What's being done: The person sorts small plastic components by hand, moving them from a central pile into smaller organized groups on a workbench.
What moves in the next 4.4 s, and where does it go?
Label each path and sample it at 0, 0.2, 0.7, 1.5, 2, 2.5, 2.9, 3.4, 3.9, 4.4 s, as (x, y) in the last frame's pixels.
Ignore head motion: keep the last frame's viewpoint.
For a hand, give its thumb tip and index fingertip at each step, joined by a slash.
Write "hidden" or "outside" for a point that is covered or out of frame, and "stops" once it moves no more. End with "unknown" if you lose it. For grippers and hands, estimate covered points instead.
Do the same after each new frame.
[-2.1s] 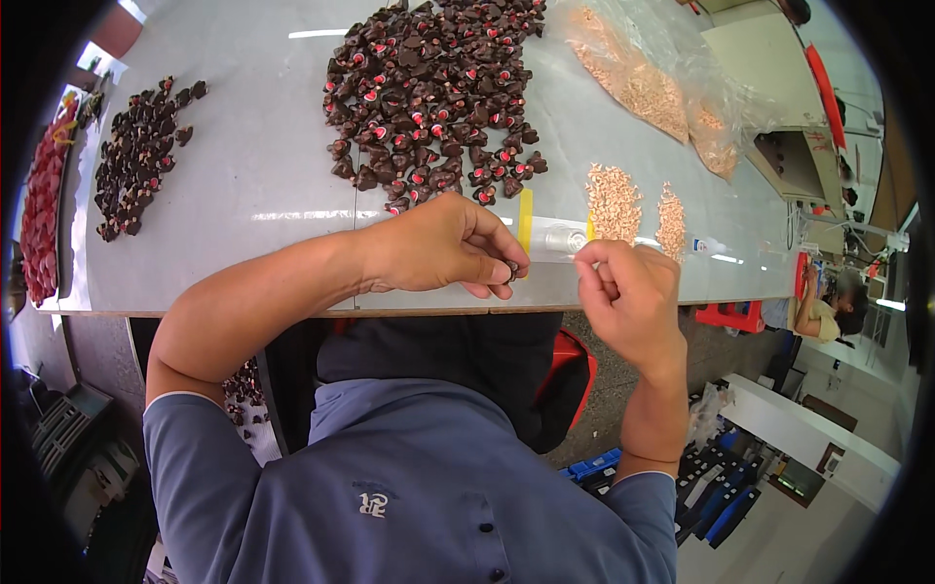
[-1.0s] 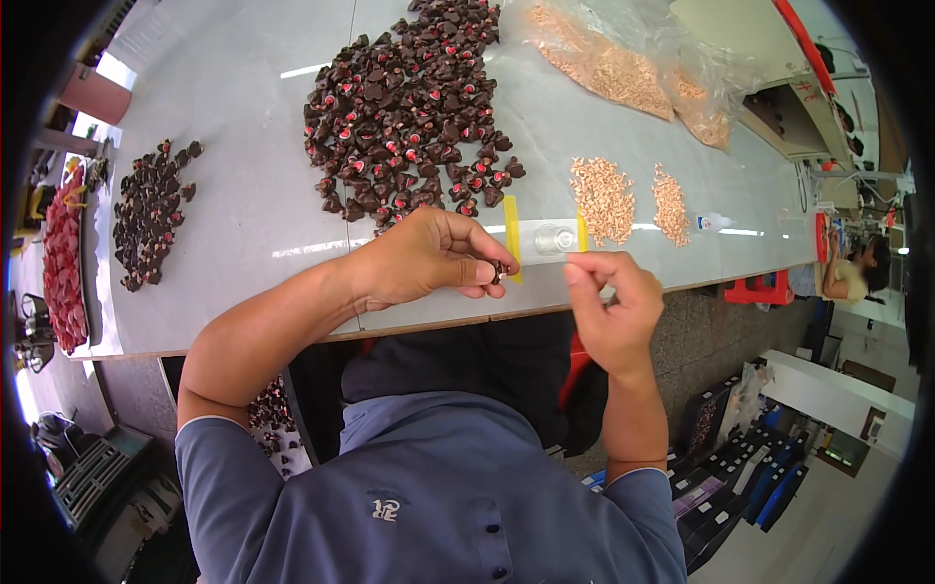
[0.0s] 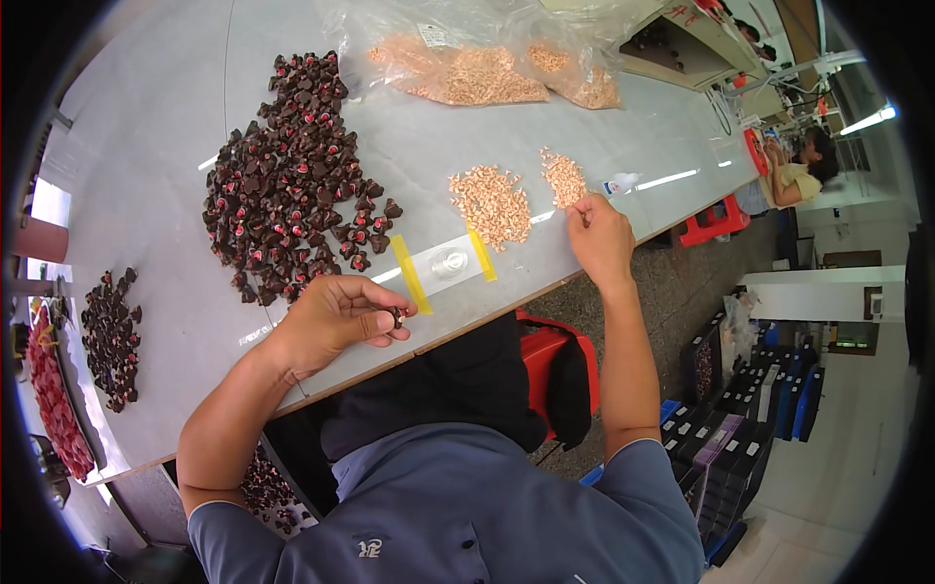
dark brown plastic figure: (396, 315) (394, 318) (403, 336) (406, 331) (404, 344) (402, 335) (399, 332) (403, 330) (402, 332) (405, 323)
tiny beige plastic peg: hidden (571, 211) (458, 301) (428, 311) (415, 335) (448, 294) (416, 320) (420, 318) (476, 257) (466, 258)
left hand: (393, 318)/(400, 306) (390, 319)/(401, 305) (410, 320)/(417, 321) (409, 331)/(412, 332) (410, 341)/(410, 346) (410, 329)/(413, 329) (412, 327)/(416, 329) (414, 326)/(416, 329) (413, 332)/(419, 326) (409, 327)/(422, 313)
right hand: (572, 211)/(580, 213) (576, 216)/(581, 216) (469, 298)/(471, 295) (437, 313)/(434, 299) (426, 334)/(426, 327) (462, 295)/(460, 291) (428, 318)/(425, 314) (428, 318)/(429, 312) (488, 257)/(486, 255) (481, 258)/(477, 256)

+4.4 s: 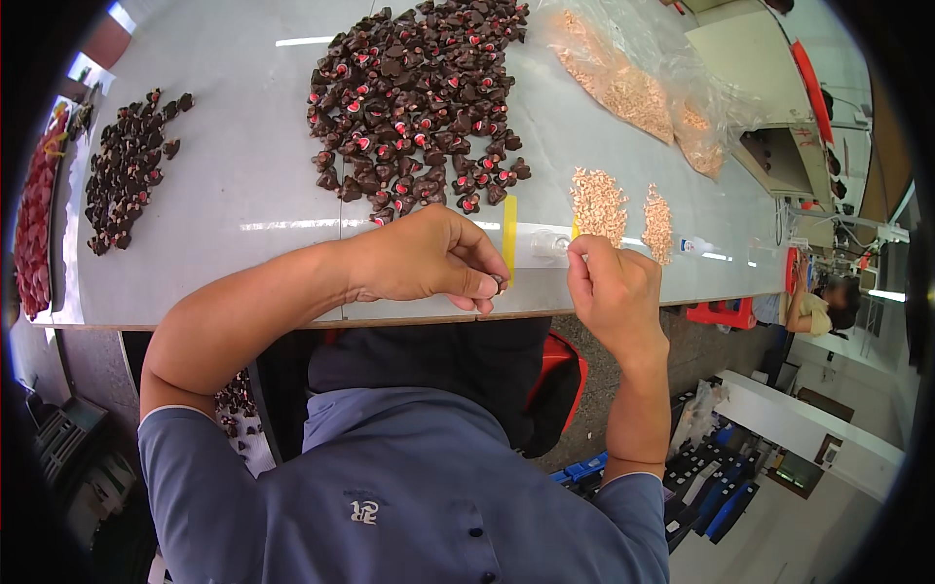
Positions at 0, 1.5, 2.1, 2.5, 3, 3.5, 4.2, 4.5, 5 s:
dark brown plastic figure: (498, 285) (488, 285) (233, 108) (207, 119) (178, 135) stops
dark brown plastic figure: (323, 161) (323, 161) (323, 161) (323, 161) (290, 166) (266, 166) (481, 281) (486, 285) (491, 287)
tiny beige plastic peg: (567, 248) (488, 284) hidden hidden hidden hidden hidden hidden hidden
tiny beige plastic peg: hidden hidden hidden hidden hidden hidden (592, 251) (561, 294) (502, 284)
left hand: (492, 289)/(503, 281) (481, 284)/(490, 280) (240, 114)/(227, 68) (210, 130)/(201, 105) (307, 178)/(305, 164) (262, 158)/(273, 150) (484, 287)/(488, 279) (491, 289)/(493, 285) (496, 290)/(490, 287)
right hand: (578, 254)/(581, 252) (587, 258)/(601, 260) (623, 256)/(630, 253) (621, 255)/(627, 253) (616, 254)/(622, 251) (618, 250)/(621, 245) (593, 256)/(599, 257) (567, 293)/(581, 290) (507, 284)/(519, 271)

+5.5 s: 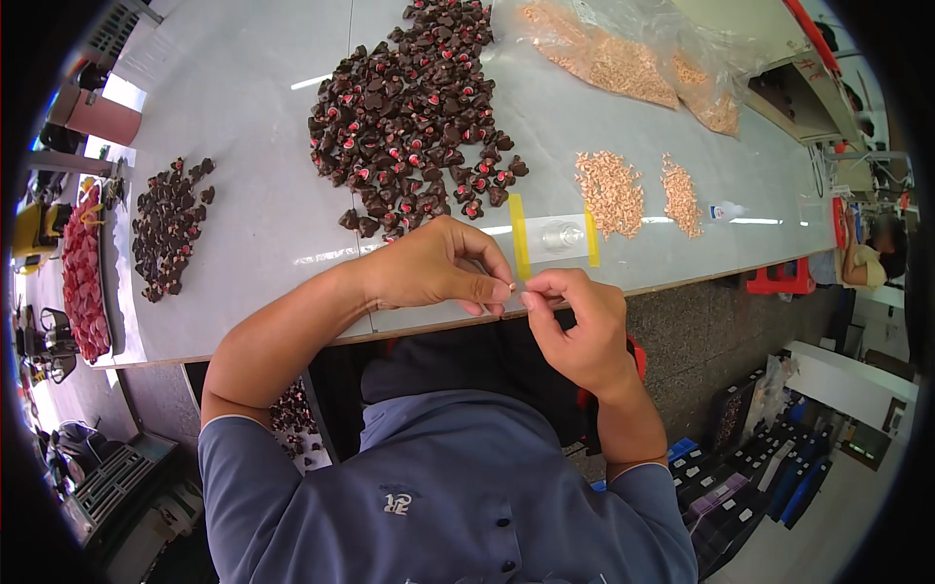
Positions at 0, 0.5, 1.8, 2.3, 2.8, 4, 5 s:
dark brown plastic figure: (508, 289) (507, 299) (522, 282) (518, 272) (513, 275) (493, 279) (509, 295)
tiny beige plastic peg: (522, 288) (511, 293) (583, 234) (541, 272) (519, 277) hidden hidden
tiny beige plastic peg: hidden hidden hidden hidden hidden (687, 237) (516, 288)
left hand: (507, 295)/(508, 289) (508, 304)/(508, 300) (514, 292)/(523, 277) (510, 279)/(524, 268) (509, 279)/(519, 269) (494, 280)/(504, 269) (513, 295)/(509, 296)
right hand: (533, 289)/(539, 276) (522, 296)/(526, 289) (595, 242)/(600, 239) (559, 272)/(557, 269) (538, 278)/(536, 273) (691, 242)/(697, 241) (526, 292)/(533, 287)

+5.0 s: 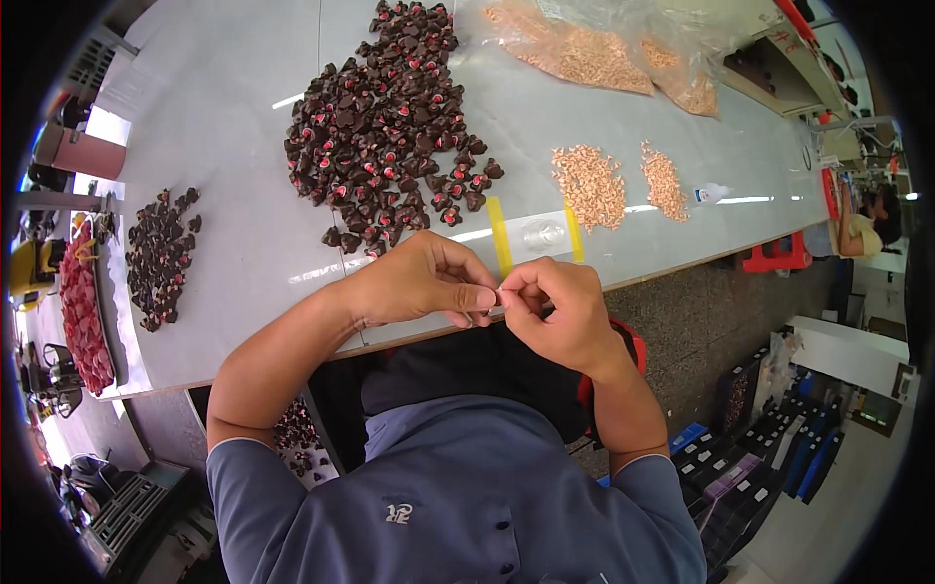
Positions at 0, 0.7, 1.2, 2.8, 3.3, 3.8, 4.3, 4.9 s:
dark brown plastic figure: (494, 298) (496, 304) (499, 297) (493, 300) (479, 276) (232, 174) hidden hidden
dark brown plastic figure: (332, 237) (332, 237) (332, 237) (332, 237) (332, 237) (332, 237) (332, 237) (313, 239)
tiny beige plastic peg: (500, 291) (514, 286) (564, 234) (497, 293) (481, 274) hidden hidden hidden
left hand: (496, 298)/(493, 299) (503, 296)/(499, 301) (498, 305)/(508, 292) (491, 298)/(499, 293) (473, 275)/(487, 266) (238, 178)/(219, 149) (194, 200)/(188, 186) (314, 253)/(302, 233)
right hand: (509, 293)/(516, 288) (526, 285)/(530, 282) (576, 238)/(579, 237) (502, 285)/(530, 269) (645, 224)/(651, 226) (640, 226)/(644, 224) (630, 222)/(634, 219) (627, 224)/(630, 221)

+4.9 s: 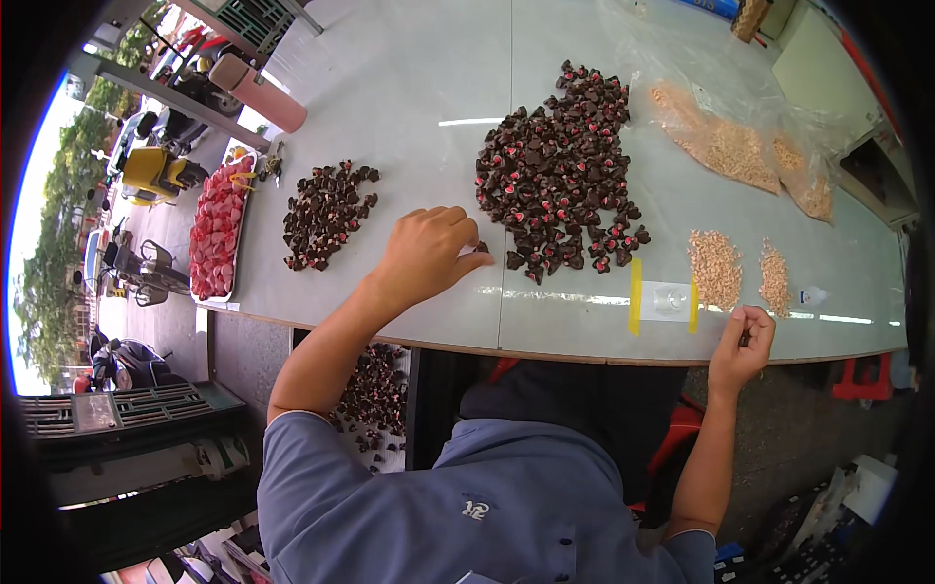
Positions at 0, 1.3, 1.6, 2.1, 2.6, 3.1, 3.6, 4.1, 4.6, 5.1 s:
dark brown plastic figure: (481, 248) (609, 327) (616, 331) (614, 329) (614, 335) (613, 331) (611, 328) (609, 324) (617, 320) (616, 314)
tiny beige plastic peg: hidden (708, 313) (655, 340) (617, 326) (614, 336) (617, 333) (620, 334) (683, 314) (683, 300) (632, 325)
left hand: (476, 261)/(471, 241) (595, 339)/(610, 325) (606, 338)/(613, 335) stops
right hand: (738, 311)/(741, 309) (709, 316)/(714, 317) (663, 344)/(671, 339) (621, 334)/(627, 324) (620, 345)/(628, 338) (620, 341)/(628, 335) (623, 337)/(629, 335) (692, 320)/(693, 317) (691, 306)/(695, 305) (645, 327)/(647, 323)

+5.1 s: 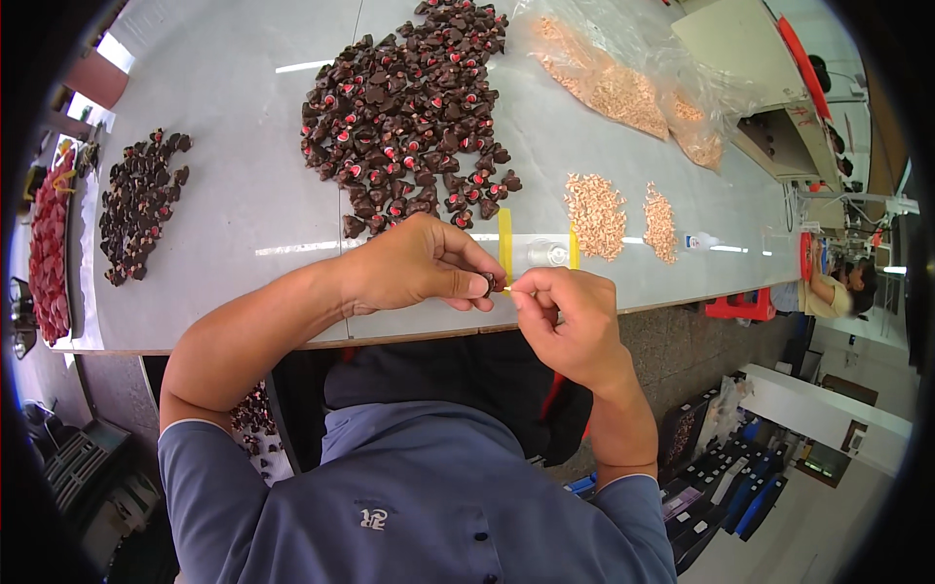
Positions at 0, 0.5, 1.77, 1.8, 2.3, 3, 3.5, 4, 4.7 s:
dark brown plastic figure: (488, 280) (488, 284) (468, 288) (469, 288) (473, 291) (472, 292) (474, 289) (484, 300) (487, 302)
tiny beige plastic peg: hidden hidden hidden hidden hidden (641, 262) (645, 269) (497, 291) (498, 303)
left hand: (489, 288)/(498, 279) (488, 287)/(497, 278) (468, 291)/(479, 280) (468, 291)/(479, 279) (468, 292)/(480, 283) (468, 292)/(479, 284) (469, 290)/(482, 278) (485, 295)/(485, 293) (484, 306)/(485, 301)
right hand: (523, 289)/(527, 287) (507, 294)/(512, 289) (660, 262)/(663, 260) (658, 261)/(662, 257) (659, 259)/(657, 241) (647, 270)/(652, 260) (642, 275)/(647, 273) (502, 291)/(516, 275) (512, 304)/(520, 296)

